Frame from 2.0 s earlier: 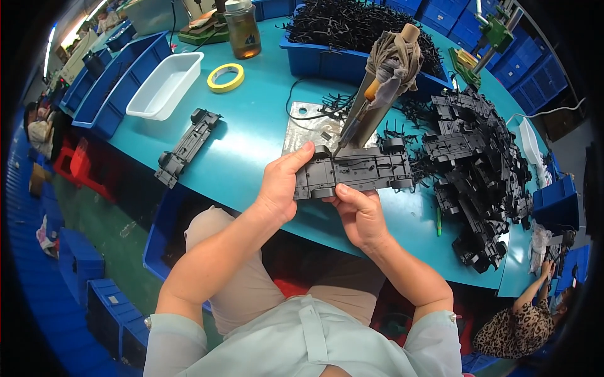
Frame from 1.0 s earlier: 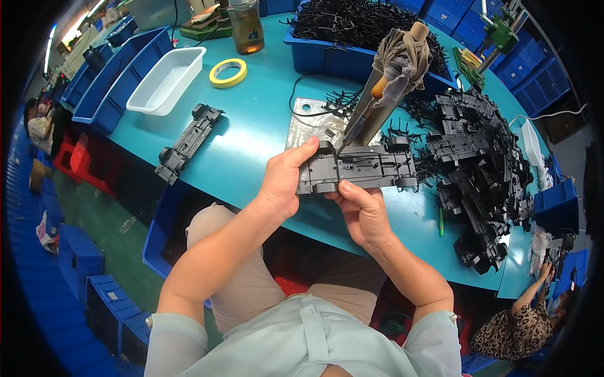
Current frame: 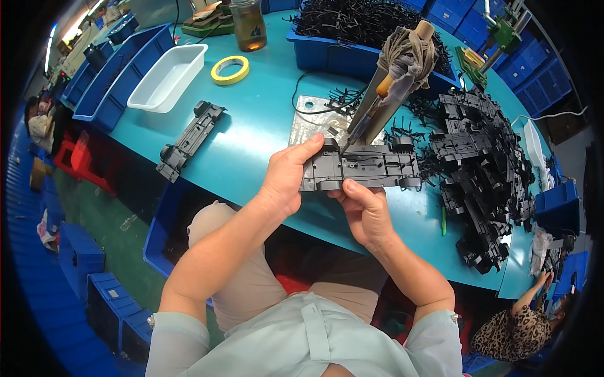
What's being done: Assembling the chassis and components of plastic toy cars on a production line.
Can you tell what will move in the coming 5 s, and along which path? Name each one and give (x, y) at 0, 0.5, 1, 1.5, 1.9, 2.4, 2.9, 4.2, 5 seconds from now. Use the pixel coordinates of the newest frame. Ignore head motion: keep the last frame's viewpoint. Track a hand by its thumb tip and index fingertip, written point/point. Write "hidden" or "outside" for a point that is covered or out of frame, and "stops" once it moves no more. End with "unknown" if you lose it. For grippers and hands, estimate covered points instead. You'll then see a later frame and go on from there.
black plastic toy car chassis: (360, 168) (361, 169) (360, 172) (360, 171) (359, 170) (359, 168) (356, 165) (350, 156) (350, 157)
left hand: (317, 137)/(329, 143) (317, 137)/(330, 145) (320, 138)/(332, 148) (318, 139)/(330, 147) (317, 137)/(330, 144) (318, 136)/(330, 143) (319, 134)/(323, 147) (314, 124)/(320, 136) (314, 123)/(321, 133)

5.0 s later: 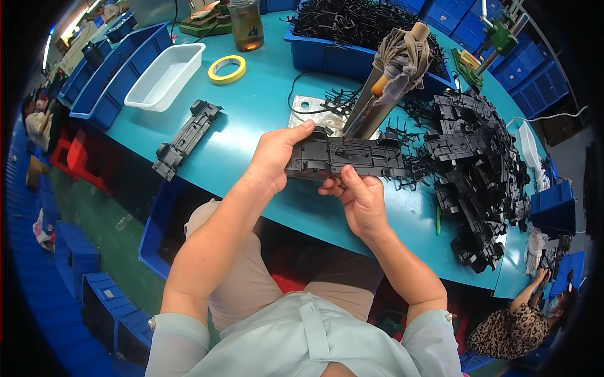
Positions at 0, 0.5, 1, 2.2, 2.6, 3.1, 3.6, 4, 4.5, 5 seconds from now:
black plastic toy car chassis: (344, 156) (344, 157) (347, 154) (348, 151) (349, 150) (349, 150) (347, 150) (349, 149) (346, 160) (354, 227)
left hand: (310, 122)/(316, 133) (309, 120)/(317, 132) (315, 118)/(323, 128) (312, 115)/(321, 126) (313, 114)/(320, 125) (312, 115)/(320, 125) (312, 116)/(318, 126) (313, 115)/(319, 125) (309, 127)/(317, 138) (295, 189)/(306, 191)
right hand: (350, 166)/(333, 168) (350, 165)/(333, 168) (349, 164)/(342, 162) (349, 158)/(342, 158) stops

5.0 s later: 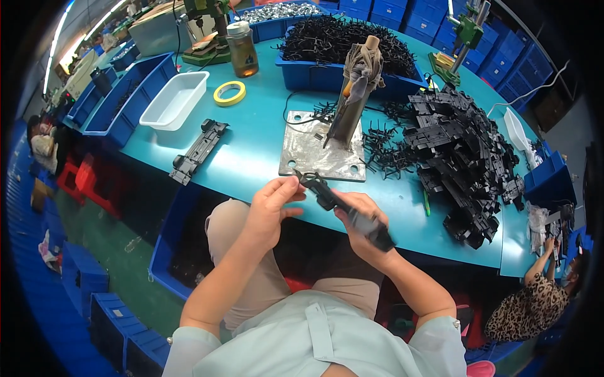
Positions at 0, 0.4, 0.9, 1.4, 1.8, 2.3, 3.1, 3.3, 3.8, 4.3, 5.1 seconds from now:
black plastic toy car chassis: (345, 209) (311, 243) (312, 274) (317, 271) (317, 273) (318, 281) (312, 276) (313, 277) (314, 281) (308, 279) (309, 280)
left hand: (292, 180)/(303, 184) (291, 199)/(300, 197) (304, 232)/(309, 230) (309, 230)/(318, 224) (304, 230)/(315, 227) (315, 247)/(318, 248) (305, 254)/(312, 251) (307, 256)/(312, 254) (308, 262)/(312, 259) (301, 260)/(305, 257) (300, 262)/(304, 259)
right hand: (339, 217)/(334, 200) (335, 243)/(320, 235) (326, 233)/(330, 232) (329, 233)/(334, 233) (330, 232)/(336, 234) (334, 242)/(340, 242) (330, 251)/(331, 248) (329, 252)/(332, 251) (331, 257)/(333, 252) (327, 258)/(331, 249) (327, 260)/(331, 248)

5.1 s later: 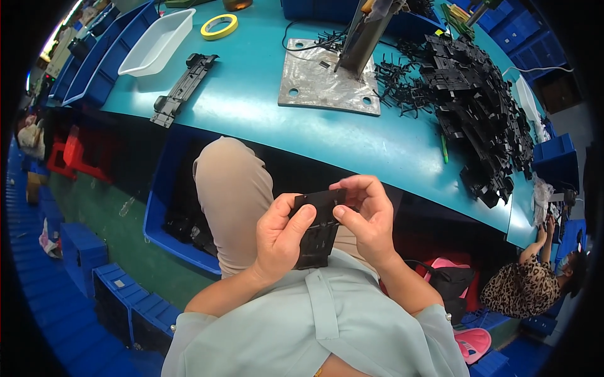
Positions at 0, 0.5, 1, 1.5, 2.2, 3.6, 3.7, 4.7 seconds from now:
black plastic toy car chassis: (318, 231) (316, 229) (315, 230) (316, 231) (315, 232) (354, 182) (353, 180) (338, 140)
left hand: (308, 209)/(312, 204) (298, 208)/(301, 194) (297, 204)/(300, 200) (300, 211)/(297, 184) (296, 209)/(293, 184) (336, 140)/(334, 124) (336, 137)/(337, 126) (322, 82)/(333, 91)
right hand: (339, 206)/(344, 192) (331, 212)/(332, 199) (329, 213)/(331, 201) (329, 214)/(331, 202) (326, 215)/(328, 203) (377, 145)/(358, 137) (378, 143)/(358, 136) (366, 102)/(362, 106)

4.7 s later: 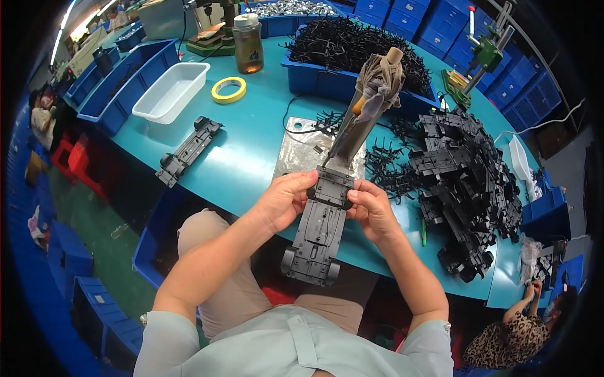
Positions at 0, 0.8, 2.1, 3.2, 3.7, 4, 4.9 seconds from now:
black plastic toy car chassis: (321, 225) (316, 223) (312, 219) (314, 219) (314, 219) (317, 221) (307, 218)
left hand: (313, 170)/(323, 178) (308, 162)/(320, 172) (312, 158)/(323, 170) (314, 154)/(322, 169) (315, 155)/(324, 169) (307, 161)/(314, 169) (293, 159)/(300, 166)
right hand: (350, 192)/(348, 194) (352, 190)/(342, 187) (354, 185)/(344, 187) (356, 183)/(345, 191) (357, 183)/(343, 188) (351, 184)/(338, 182) (339, 179)/(328, 175)

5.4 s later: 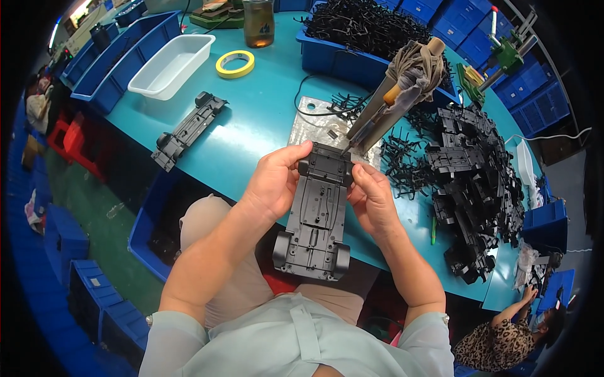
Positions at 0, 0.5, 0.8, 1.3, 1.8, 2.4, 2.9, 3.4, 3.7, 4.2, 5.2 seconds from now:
black plastic toy car chassis: (319, 208) (320, 208) (321, 209) (322, 208) (322, 209) (317, 227) (297, 268) (294, 280) (260, 171) (210, 118) (233, 145)
black plastic toy car chassis: (469, 250) (469, 250) (469, 250) (469, 250) (469, 250) (469, 250) (469, 250) (469, 250) (469, 250) (470, 260) (416, 238)
left hand: (304, 142)/(315, 149) (305, 143)/(314, 149) (306, 143)/(315, 149) (305, 142)/(314, 149) (304, 142)/(313, 148) (302, 158)/(310, 165) (297, 199)/(297, 205) (304, 211)/(299, 220) (255, 96)/(258, 104) (223, 80)/(217, 74) (346, 226)/(363, 194)
right hand: (358, 165)/(342, 166) (358, 163)/(342, 169) (358, 163)/(343, 168) (358, 164)/(342, 167) (357, 163)/(340, 164) (351, 176)/(339, 174) (329, 209)/(325, 211) (332, 217)/(335, 231) (360, 218)/(351, 209) (462, 243)/(470, 238) (462, 232)/(458, 227)

